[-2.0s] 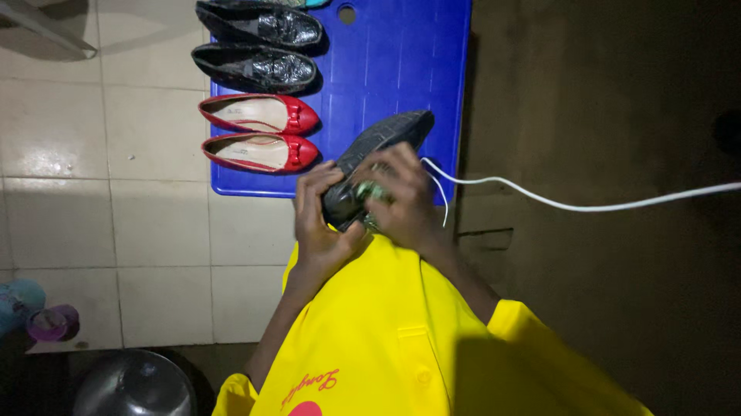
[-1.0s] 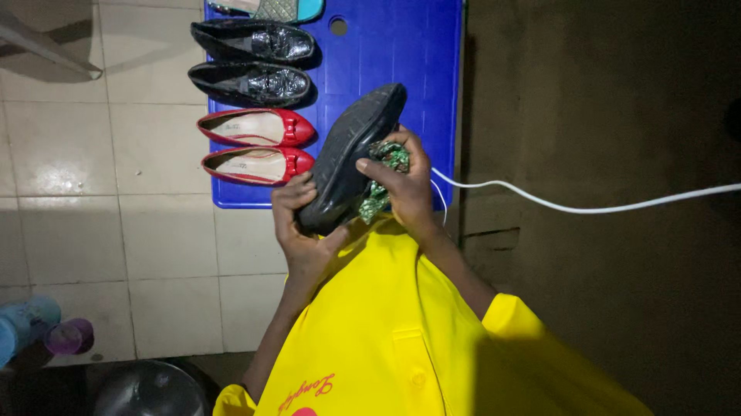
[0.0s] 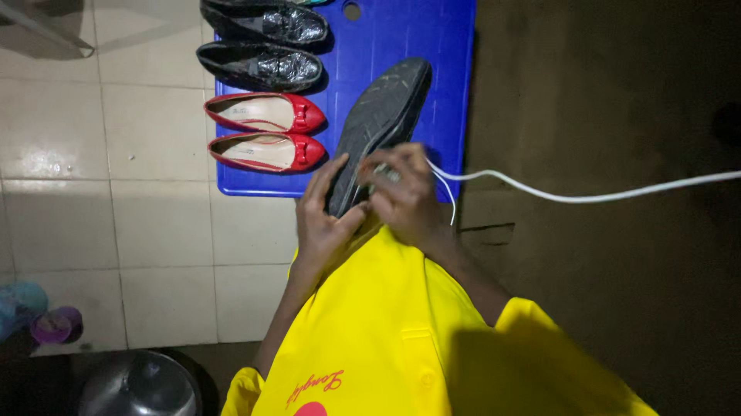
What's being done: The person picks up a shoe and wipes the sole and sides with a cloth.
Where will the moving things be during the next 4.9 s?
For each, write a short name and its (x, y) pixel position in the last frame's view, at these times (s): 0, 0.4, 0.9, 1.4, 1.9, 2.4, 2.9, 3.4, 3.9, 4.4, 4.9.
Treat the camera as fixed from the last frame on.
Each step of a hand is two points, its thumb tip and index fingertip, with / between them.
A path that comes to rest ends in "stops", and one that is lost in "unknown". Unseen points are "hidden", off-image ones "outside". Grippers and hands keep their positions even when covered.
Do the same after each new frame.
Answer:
black leather loafer: (376, 129) (381, 131) (370, 142) (372, 152) (375, 174) (381, 159) (366, 160) (373, 161) (374, 175) (365, 189) (371, 163)
green patterned cloth: (383, 176) (400, 170) (382, 179) (409, 174) (416, 189) (392, 195) (387, 181) (372, 197) (416, 179) (400, 197) (384, 197)
left hand: (360, 204)/(342, 155) (368, 209)/(349, 159) (363, 214)/(342, 167) (359, 220)/(339, 174) (349, 239)/(324, 171) (367, 213)/(342, 174) (359, 215)/(323, 176) (357, 211)/(331, 171) (370, 216)/(340, 174) (357, 207)/(331, 192) (366, 199)/(340, 164)
right hand: (376, 191)/(361, 176) (391, 188)/(374, 170) (375, 194)/(362, 180) (399, 176)/(388, 158) (417, 176)/(413, 161) (378, 209)/(369, 197) (369, 192)/(359, 182) (368, 205)/(357, 194) (404, 171)/(395, 162) (395, 173)/(402, 156) (375, 198)/(375, 183)

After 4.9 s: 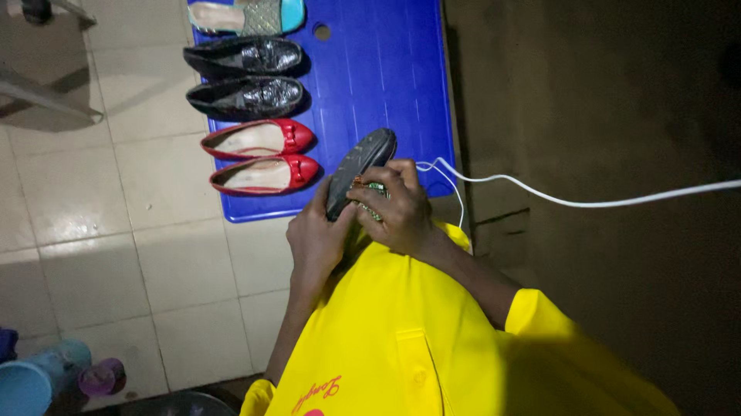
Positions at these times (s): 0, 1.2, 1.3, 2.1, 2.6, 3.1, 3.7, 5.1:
black leather loafer: (358, 170) (345, 161) (344, 159) (362, 192) (360, 194) (336, 182) (359, 158) (350, 161)
green patterned cloth: (372, 198) (387, 159) (363, 181) (406, 193) (400, 212) (376, 211) (368, 202) (391, 213)
left hand: (358, 204)/(330, 176) (349, 196)/(307, 166) (350, 193)/(309, 162) (383, 228)/(353, 159) (383, 226)/(351, 161) (360, 226)/(314, 162) (298, 202)/(307, 174) (281, 228)/(294, 193)
right hand: (364, 201)/(361, 186) (371, 162)/(364, 145) (357, 178)/(352, 161) (381, 199)/(379, 182) (383, 203)/(376, 193) (363, 194)/(357, 182) (353, 209)/(353, 195) (378, 193)/(380, 188)

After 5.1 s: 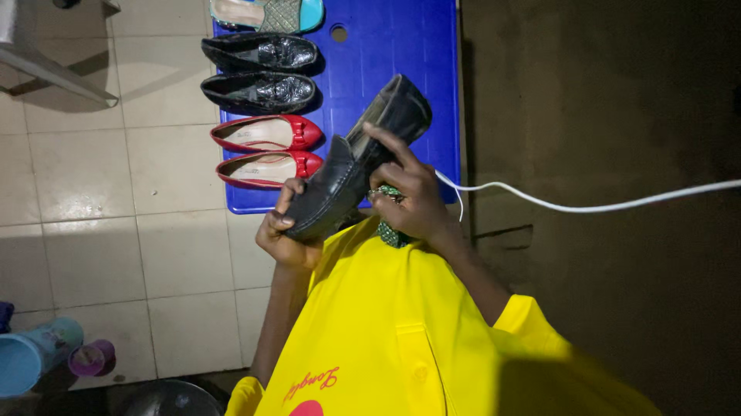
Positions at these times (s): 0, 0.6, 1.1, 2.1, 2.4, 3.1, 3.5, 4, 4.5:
black leather loafer: (355, 162) (372, 150) (371, 152) (370, 155) (365, 158) (374, 163) (368, 154) (365, 145) (372, 143)
green patterned cloth: (391, 216) (390, 221) (367, 218) (385, 192) (385, 185) (392, 192) (371, 191) (401, 173) (394, 200)
left hand: (282, 222)/(298, 190) (368, 222)/(335, 169) (362, 218)/(334, 173) (362, 224)/(343, 182) (356, 224)/(339, 185) (360, 228)/(340, 181) (353, 224)/(333, 177) (352, 223)/(326, 170) (374, 213)/(322, 146)
right hand: (380, 195)/(383, 191) (375, 187)/(384, 181) (358, 220)/(357, 210) (377, 197)/(368, 176) (381, 195)/(365, 180) (386, 199)/(379, 187) (375, 202)/(360, 189) (408, 149)/(413, 138) (389, 159)/(389, 136)

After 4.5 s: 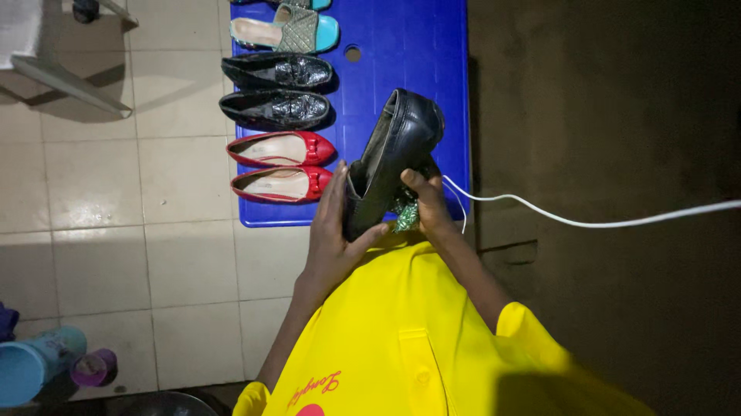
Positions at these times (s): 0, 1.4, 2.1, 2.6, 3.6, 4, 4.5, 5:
black leather loafer: (388, 159) (385, 157) (397, 166) (386, 172) (362, 162) (366, 168) (366, 186) (369, 183)
green patterned cloth: (406, 215) (388, 214) (405, 219) (418, 198) (406, 182) (403, 206) (413, 191) (392, 218)
left hand: (389, 229)/(341, 162) (375, 217)/(367, 177) (387, 212)/(385, 185) (372, 220)/(377, 172) (374, 197)/(369, 168) (343, 170)/(371, 159) (355, 183)/(360, 167) (341, 175)/(365, 163)
right hand: (404, 174)/(403, 152) (380, 207)/(375, 195) (397, 202)/(398, 190) (408, 177)/(407, 169) (391, 181)/(397, 156) (395, 193)/(399, 176) (391, 194)/(404, 168) (385, 220)/(381, 199)

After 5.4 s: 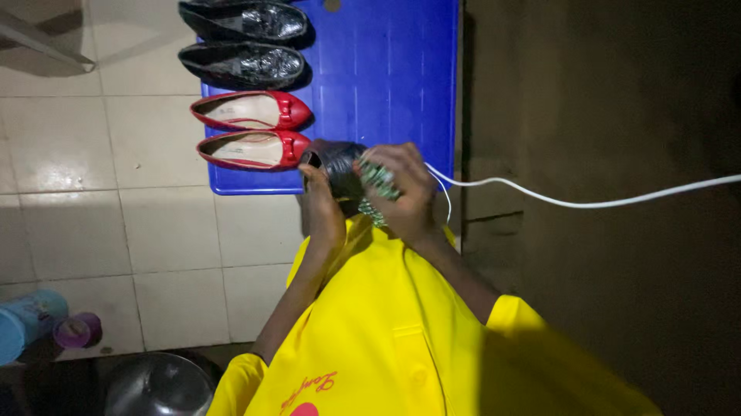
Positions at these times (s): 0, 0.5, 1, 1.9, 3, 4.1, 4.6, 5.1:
black leather loafer: (337, 170) (326, 165) (331, 145) (325, 88) (335, 108) (323, 75) (328, 81) (334, 96)
green patterned cloth: (377, 188) (355, 215) (384, 160) (389, 148) (352, 185) (346, 172) (340, 150) (344, 174)
left hand: (301, 167)/(332, 151) (324, 219)/(348, 195) (367, 247)/(336, 203) (345, 173)/(321, 124) (337, 196)/(315, 142) (332, 180)/(304, 118) (334, 182)/(303, 120) (332, 193)/(312, 134)
right hand: (356, 187)/(361, 164) (344, 208)/(346, 183) (362, 149)/(366, 129) (383, 139)/(406, 97) (343, 172)/(345, 160) (342, 150)/(323, 133) (355, 173)/(338, 160) (357, 175)/(346, 171)

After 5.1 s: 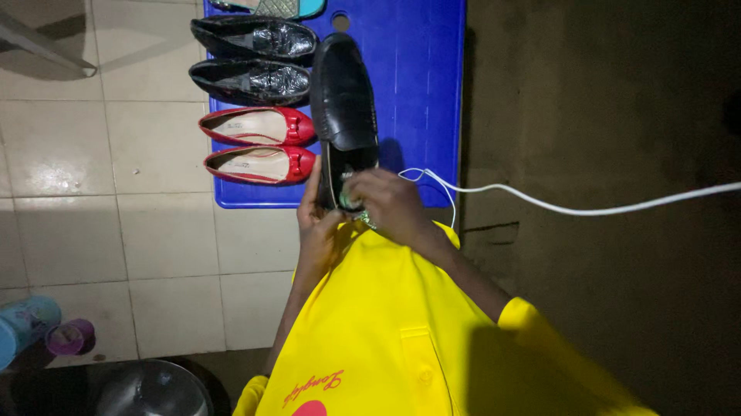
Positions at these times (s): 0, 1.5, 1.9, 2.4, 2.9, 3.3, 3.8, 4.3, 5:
black leather loafer: (345, 121) (353, 145) (341, 139) (343, 161) (339, 175) (340, 182) (339, 178) (340, 182) (345, 187)
green patterned cloth: (353, 196) (368, 211) (369, 208) (366, 159) (370, 177) (364, 190) (361, 216) (380, 188) (405, 165)
left hand: (342, 215)/(322, 157) (333, 176)/(324, 155) (302, 155)/(321, 147) (311, 178)/(342, 155) (343, 195)/(355, 171) (344, 201)/(359, 179) (333, 192)/(350, 176) (340, 189)/(348, 173) (337, 188)/(340, 177)
right hand: (366, 198)/(356, 193) (361, 186)/(372, 161) (353, 191)/(377, 145) (358, 187)/(355, 173) (363, 179)/(365, 160) (361, 190)/(359, 176) (350, 211)/(346, 199) (387, 173)/(386, 163) (397, 173)/(416, 149)

